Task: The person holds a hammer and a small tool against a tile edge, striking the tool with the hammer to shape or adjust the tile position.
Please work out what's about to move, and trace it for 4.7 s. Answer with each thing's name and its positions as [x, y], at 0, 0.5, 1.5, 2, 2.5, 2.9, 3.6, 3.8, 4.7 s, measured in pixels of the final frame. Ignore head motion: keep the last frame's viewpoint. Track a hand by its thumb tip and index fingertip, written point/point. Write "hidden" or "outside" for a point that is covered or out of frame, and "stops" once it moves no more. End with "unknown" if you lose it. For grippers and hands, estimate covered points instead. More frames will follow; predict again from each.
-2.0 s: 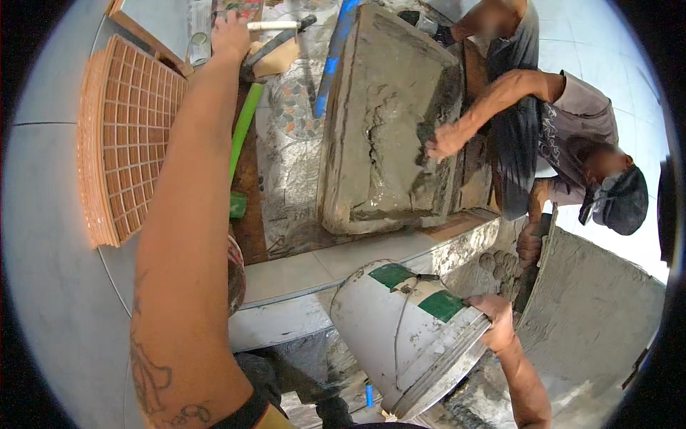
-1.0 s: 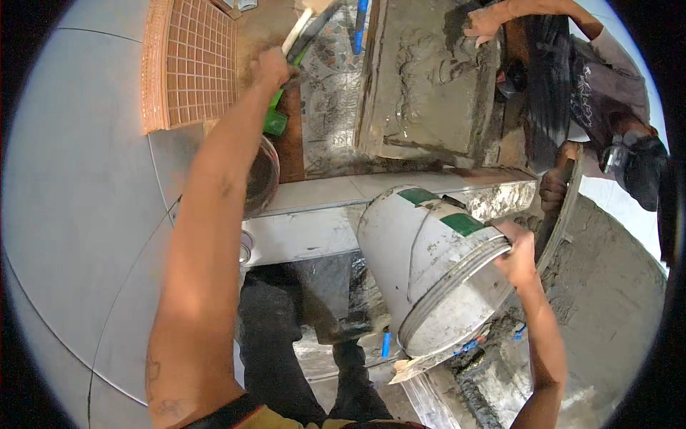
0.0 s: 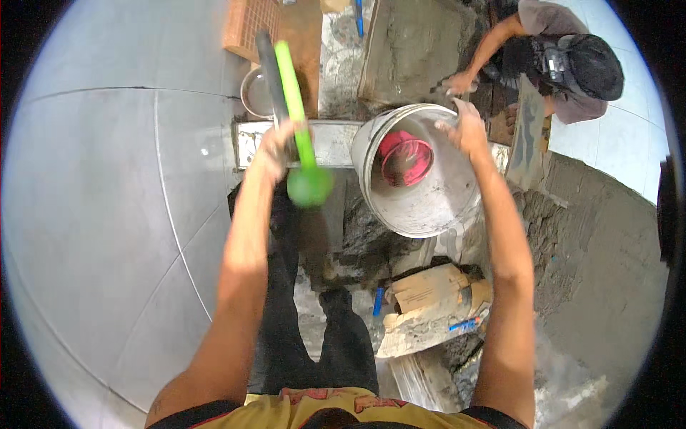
white plastic bucket with a red bowl inside: [416, 169] [420, 165] [354, 33] [320, 27] [327, 48] stops
green mallet: [301, 134] [328, 269] [316, 249] [313, 240] [321, 246] [325, 319] [329, 401] [319, 394] [303, 346]
claw hammer with black handle: [274, 91] [314, 233] [305, 212] [303, 201] [309, 207] [295, 251] [305, 347] [302, 347] [287, 314]
left hand: [300, 123]/[305, 127] [332, 265]/[329, 257] [324, 247]/[322, 240] [322, 243]/[321, 236] [331, 247]/[327, 241] [324, 291]/[323, 284] [324, 374]/[323, 367] [316, 369]/[317, 364] [303, 335]/[301, 333]
right hand: [444, 119]/[454, 101] [428, 211]/[428, 199] [389, 83]/[383, 79] [345, 55]/[340, 55] [357, 69]/[350, 76] [377, 268]/[375, 268] [367, 382]/[366, 374] [356, 396]/[354, 390] [330, 422]/[328, 420]

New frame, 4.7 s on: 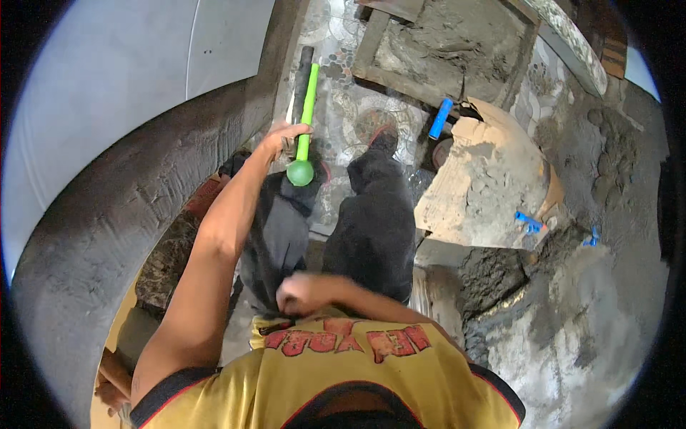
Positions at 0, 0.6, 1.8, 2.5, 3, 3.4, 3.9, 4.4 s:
green mallet: [305, 127] [312, 131] [316, 112] [394, 172] [417, 149] [407, 149] [410, 135] [401, 145]
claw hammer with black handle: [301, 91] [327, 109] [313, 74] [317, 72] [314, 70] [296, 65] [318, 76] [302, 70]
white pipe tool with a nail tip: [290, 109] [342, 79] [318, 68] [325, 68] [323, 64] [307, 58] [325, 72] [319, 61]
left hand: [310, 127]/[307, 129] [325, 116]/[322, 103] [284, 65]/[288, 60] [295, 70]/[301, 61] [301, 68]/[309, 57] [298, 68]/[303, 60] [299, 74]/[303, 66] [296, 64]/[301, 55]
right hand: [289, 308]/[286, 303] [311, 98]/[311, 94] [335, 113]/[338, 110] [380, 188]/[383, 186] [406, 157]/[412, 160] [398, 158]/[404, 157] [393, 165]/[399, 161] [386, 174]/[395, 171]

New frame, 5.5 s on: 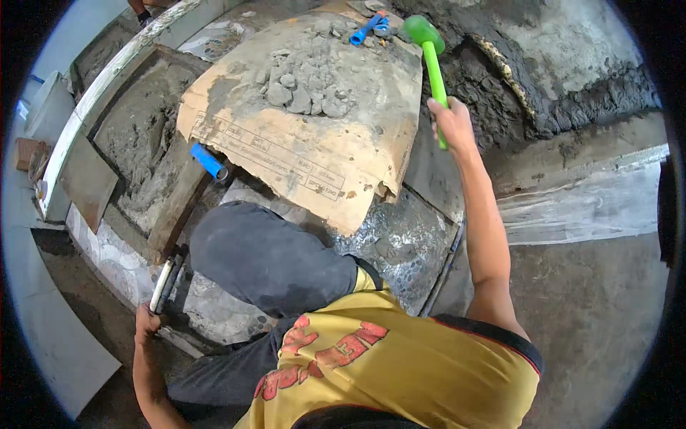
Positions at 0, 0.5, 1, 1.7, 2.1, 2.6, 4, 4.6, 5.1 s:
green mallet: [434, 75] [416, 57] [388, 86] stops
claw hammer with black handle: [167, 287] [163, 290] [154, 339] [187, 319] [189, 305] [180, 319] [174, 301] [172, 338] [171, 299]
white pipe tool with a nail tip: [160, 286] [157, 287] [148, 331] [180, 326] [181, 304] [176, 323] [158, 308] [98, 354] [85, 330]
left hand: [163, 310]/[161, 303] [155, 315]/[152, 309] [147, 341]/[155, 333] [187, 317]/[180, 317] [194, 302]/[188, 309] [237, 333]/[226, 336] [156, 340]/[145, 328] [102, 323]/[117, 300] [107, 303]/[109, 307]
right hand: [431, 99]/[433, 103] [411, 79]/[419, 80] [202, 335]/[180, 335] [142, 347]/[138, 348] [137, 311]/[135, 311] [78, 317]/[77, 318] [189, 308]/[187, 308] [119, 326]/[113, 326] [177, 316]/[167, 311]

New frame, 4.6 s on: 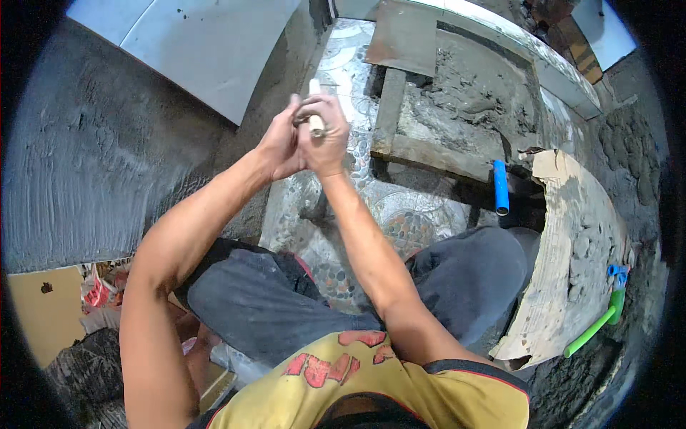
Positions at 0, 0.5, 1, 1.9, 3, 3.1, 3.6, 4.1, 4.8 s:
claw hammer with black handle: [320, 198] [329, 169] [327, 174] [326, 115] [307, 93] [298, 93] [304, 93] [316, 90] [294, 88]
white pipe tool with a nail tip: [316, 109] [330, 80] [282, 95] [314, 64] [319, 62] [312, 60] [314, 61] [312, 57] [293, 57]
left hand: [296, 94]/[331, 112] [325, 100]/[315, 102] [293, 104]/[292, 109] [289, 67]/[287, 72] [293, 60]/[288, 72] [291, 59]/[287, 72] [291, 62]/[289, 74] [288, 58]/[284, 66] [275, 59]/[267, 65]
right hand: [307, 121]/[305, 113] [314, 180]/[314, 167] [323, 194]/[322, 188] [315, 106]/[315, 110] [291, 85]/[287, 95] [286, 85]/[280, 98] [291, 87]/[292, 96] [299, 82]/[300, 90] [280, 83]/[280, 90]

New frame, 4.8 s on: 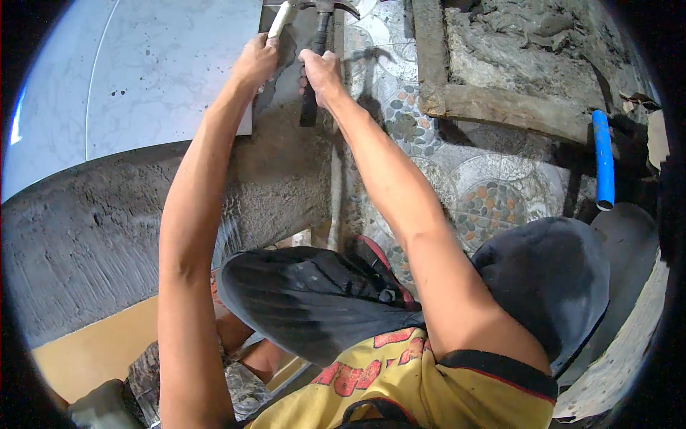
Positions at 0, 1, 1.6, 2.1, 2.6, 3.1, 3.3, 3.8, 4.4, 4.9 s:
claw hammer with black handle: [317, 56] [337, 54] [335, 50] [344, 45] [335, 50] [336, 45] [330, 45] [328, 44] [346, 43] [346, 43]
white pipe tool with a nail tip: [274, 32] [283, 27] [287, 26] [299, 16] [282, 24] [285, 21] [285, 20] [277, 21] [282, 20] [286, 22]
left hand: [278, 35]/[278, 43] [285, 31]/[288, 36] [290, 29]/[289, 30] [302, 19]/[307, 26] [283, 27]/[286, 31] [285, 25]/[287, 28] [286, 24]/[286, 28] [277, 23]/[284, 29] [281, 26]/[285, 32] [283, 29]/[282, 36]
right hand: [302, 54]/[306, 61] [318, 53]/[326, 58] [315, 51]/[318, 58] [330, 43]/[330, 52] [317, 50]/[322, 58] [316, 42]/[321, 49] [310, 46]/[315, 55] [311, 47]/[316, 57] [327, 42]/[327, 48] [327, 38]/[330, 45]

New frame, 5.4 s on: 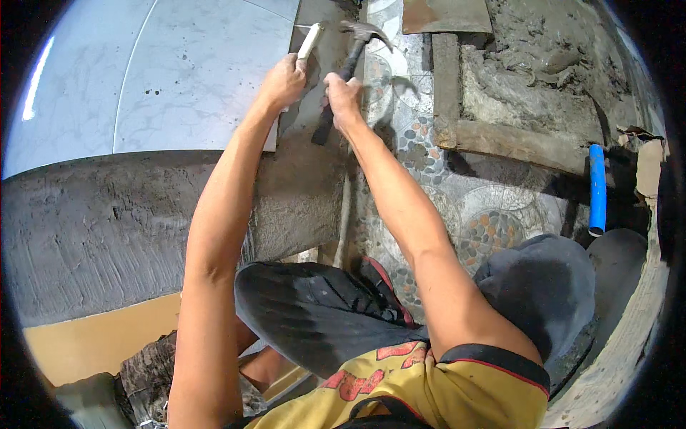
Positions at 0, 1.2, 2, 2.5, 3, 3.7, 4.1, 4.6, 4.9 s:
white pipe tool with a nail tip: [305, 49] [301, 57] [297, 60] [302, 59] [301, 69] [303, 63] stops
left hand: [301, 55]/[300, 60] [299, 64]/[296, 70] [295, 67]/[290, 69] [300, 66]/[298, 68] [299, 76]/[304, 85] [301, 69]/[299, 65] stops
right hand: [327, 75]/[330, 82] [330, 79]/[333, 87] [325, 80]/[327, 87] [320, 84]/[322, 93] [324, 82]/[329, 90] [326, 88]/[330, 96] [331, 79]/[333, 86] [336, 79]/[337, 90] [335, 82]/[339, 86]

